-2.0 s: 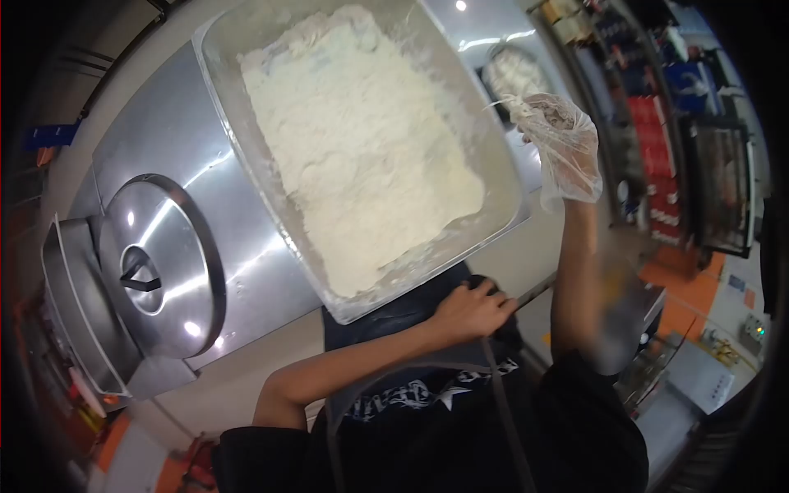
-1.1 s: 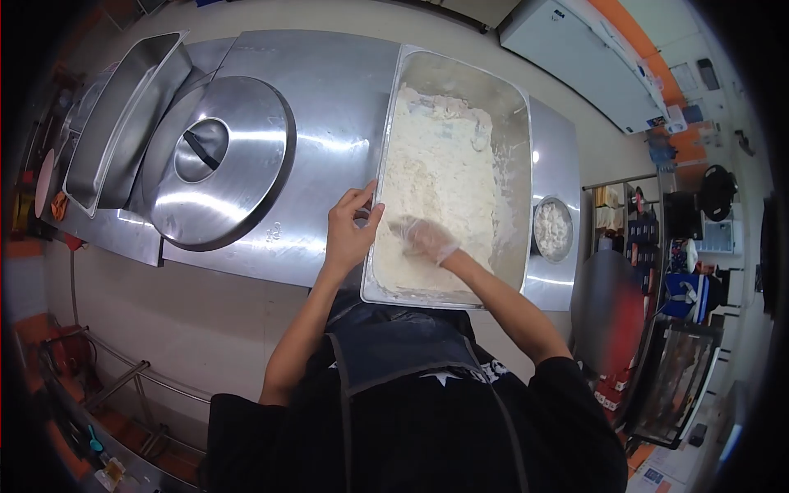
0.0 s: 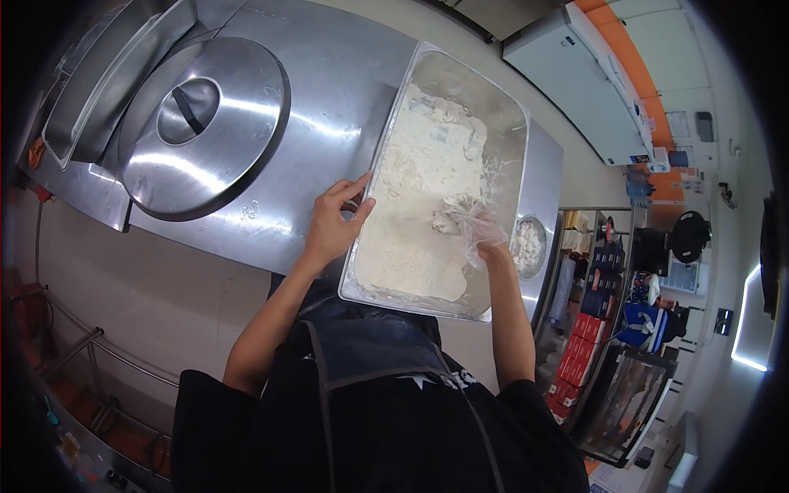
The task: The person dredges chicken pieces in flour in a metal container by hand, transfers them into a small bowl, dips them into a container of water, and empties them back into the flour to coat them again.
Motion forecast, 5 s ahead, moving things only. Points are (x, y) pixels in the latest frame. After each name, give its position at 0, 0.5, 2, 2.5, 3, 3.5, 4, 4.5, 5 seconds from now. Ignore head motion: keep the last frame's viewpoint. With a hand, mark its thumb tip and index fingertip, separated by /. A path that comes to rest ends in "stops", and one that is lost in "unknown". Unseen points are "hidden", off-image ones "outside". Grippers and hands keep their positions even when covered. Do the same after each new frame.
flour-coated chicken pieces: (454, 214) (410, 215) hidden (441, 238) (451, 218) (393, 240) (455, 190) (458, 224) (434, 216)
right hand: (452, 211)/(449, 201) (402, 218)/(406, 213) (432, 214)/(456, 184) (441, 235)/(452, 219) (459, 215)/(461, 213) (385, 218)/(370, 220) (462, 181)/(457, 186) (454, 231)/(453, 227) (439, 222)/(439, 209)

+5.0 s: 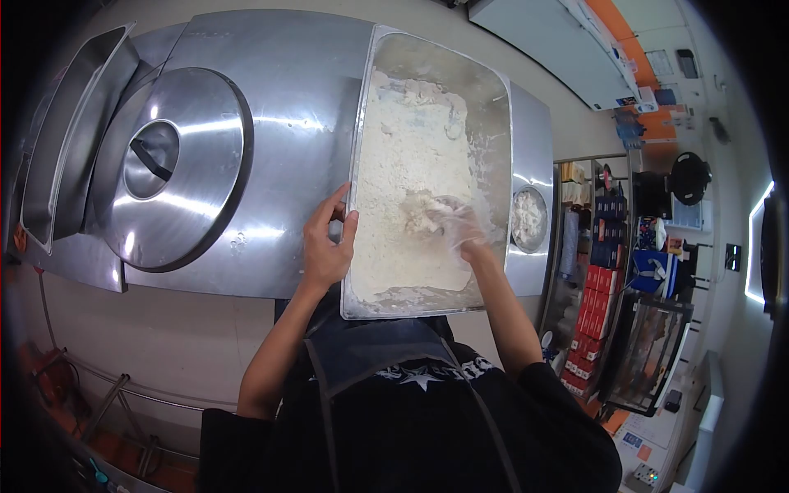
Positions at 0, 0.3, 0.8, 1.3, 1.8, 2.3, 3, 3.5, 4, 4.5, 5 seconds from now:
flour-coated chicken pieces: (424, 213) (445, 212) (466, 220) (519, 212) (524, 213) (528, 214) (528, 214) (528, 214) (528, 214) (528, 214) (461, 198)
right hand: (431, 214)/(429, 200) (450, 212)/(443, 203) (458, 226)/(461, 214) (516, 204)/(512, 199) (497, 154)/(503, 144) (367, 225)/(369, 195) (384, 210)/(395, 180) (392, 241)/(391, 240) (387, 232)/(395, 220) (405, 206)/(397, 181) (456, 198)/(453, 186)

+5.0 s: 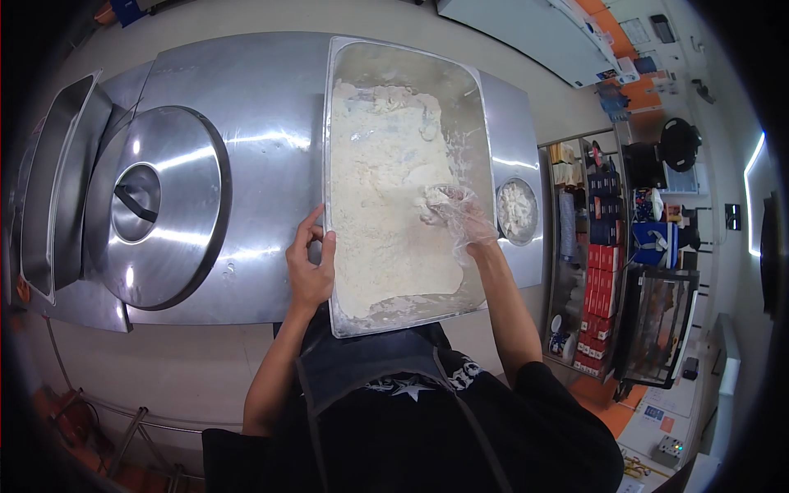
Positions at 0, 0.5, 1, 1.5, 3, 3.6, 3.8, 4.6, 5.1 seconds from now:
flour-coated chicken pieces: (439, 202) (444, 211) (434, 223) (425, 234) (357, 283) (364, 275) (413, 223) (438, 184) (464, 192)
right hand: (435, 202)/(432, 190) (448, 224)/(445, 190) (430, 226)/(434, 218) (423, 233)/(434, 231) (360, 300)/(348, 285) (370, 285)/(367, 273) (409, 247)/(419, 232) (432, 187)/(430, 171) (478, 192)/(474, 178)

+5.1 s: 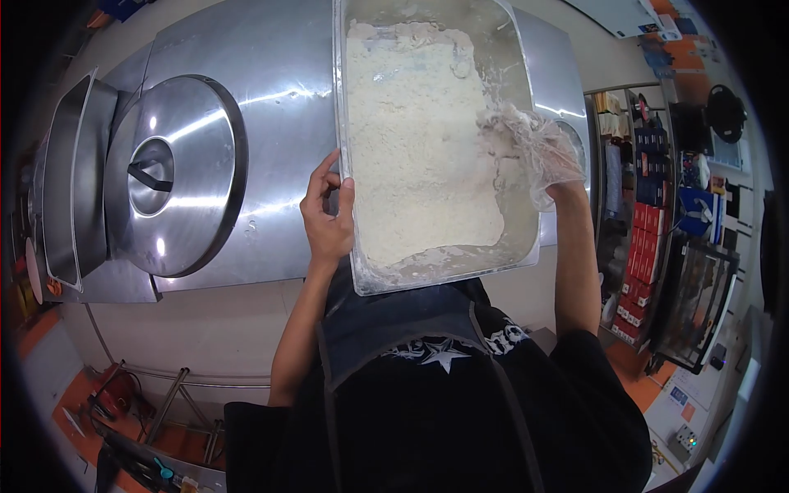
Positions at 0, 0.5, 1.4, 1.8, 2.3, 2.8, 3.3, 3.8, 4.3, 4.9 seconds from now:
small round metal bowl: (565, 150) (565, 150) (565, 150) (565, 150) (565, 150) (565, 150) (565, 150) (565, 150) (558, 156) (574, 282)
flour-coated chicken pieces: (503, 133) (562, 156) (562, 156) (562, 156) (434, 116) (382, 114) (436, 143) (562, 157) (555, 155) (571, 276)
right hand: (519, 133)/(513, 117) (411, 109)/(406, 88) (448, 169)/(453, 162) (405, 194)/(381, 187) (438, 136)/(437, 123) (374, 145)/(359, 108) (422, 160)/(425, 136) (597, 162)/(597, 171) (560, 185)/(558, 185) (567, 308)/(569, 306)

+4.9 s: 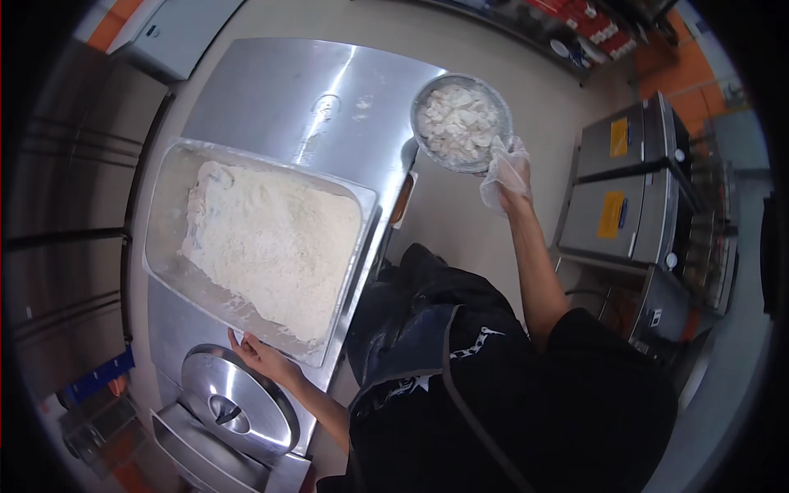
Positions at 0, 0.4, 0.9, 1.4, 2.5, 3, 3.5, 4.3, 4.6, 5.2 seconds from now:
small round metal bowl: (461, 122) (441, 214) (367, 241) (363, 243) (355, 249) (399, 242) (481, 152) (340, 138) stops
flour-coated chicken pieces: (460, 120) (440, 213) (365, 242) hidden (352, 253) (395, 245) (480, 154) (346, 135) stops
right hand: (492, 143)/(495, 137) (464, 222)/(467, 209) (373, 235)/(373, 235) (364, 238)/(364, 237) (362, 243)/(364, 242) (421, 245)/(419, 236) (520, 157)/(520, 152) (347, 158)/(324, 132) (354, 142)/(340, 132) (355, 146)/(327, 124)

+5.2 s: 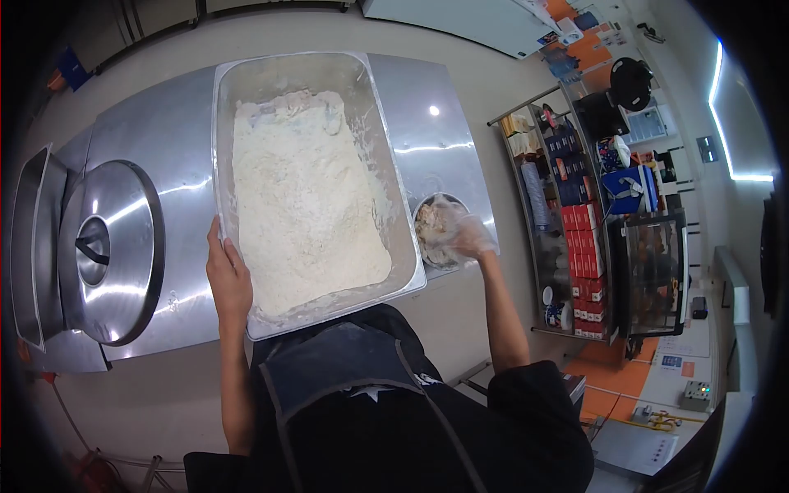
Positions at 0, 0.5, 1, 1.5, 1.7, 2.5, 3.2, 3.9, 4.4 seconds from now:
small round metal bowl: (441, 229) (441, 229) (441, 229) (441, 229) (441, 229) (441, 229) (450, 226) (453, 225) (456, 222)
right hand: (433, 238)/(437, 206) (446, 225)/(448, 204) (427, 237)/(422, 212) (451, 236)/(456, 210) (442, 242)/(445, 206) (452, 230)/(457, 214) (451, 219)/(457, 202) (439, 237)/(441, 212) (457, 237)/(455, 216)

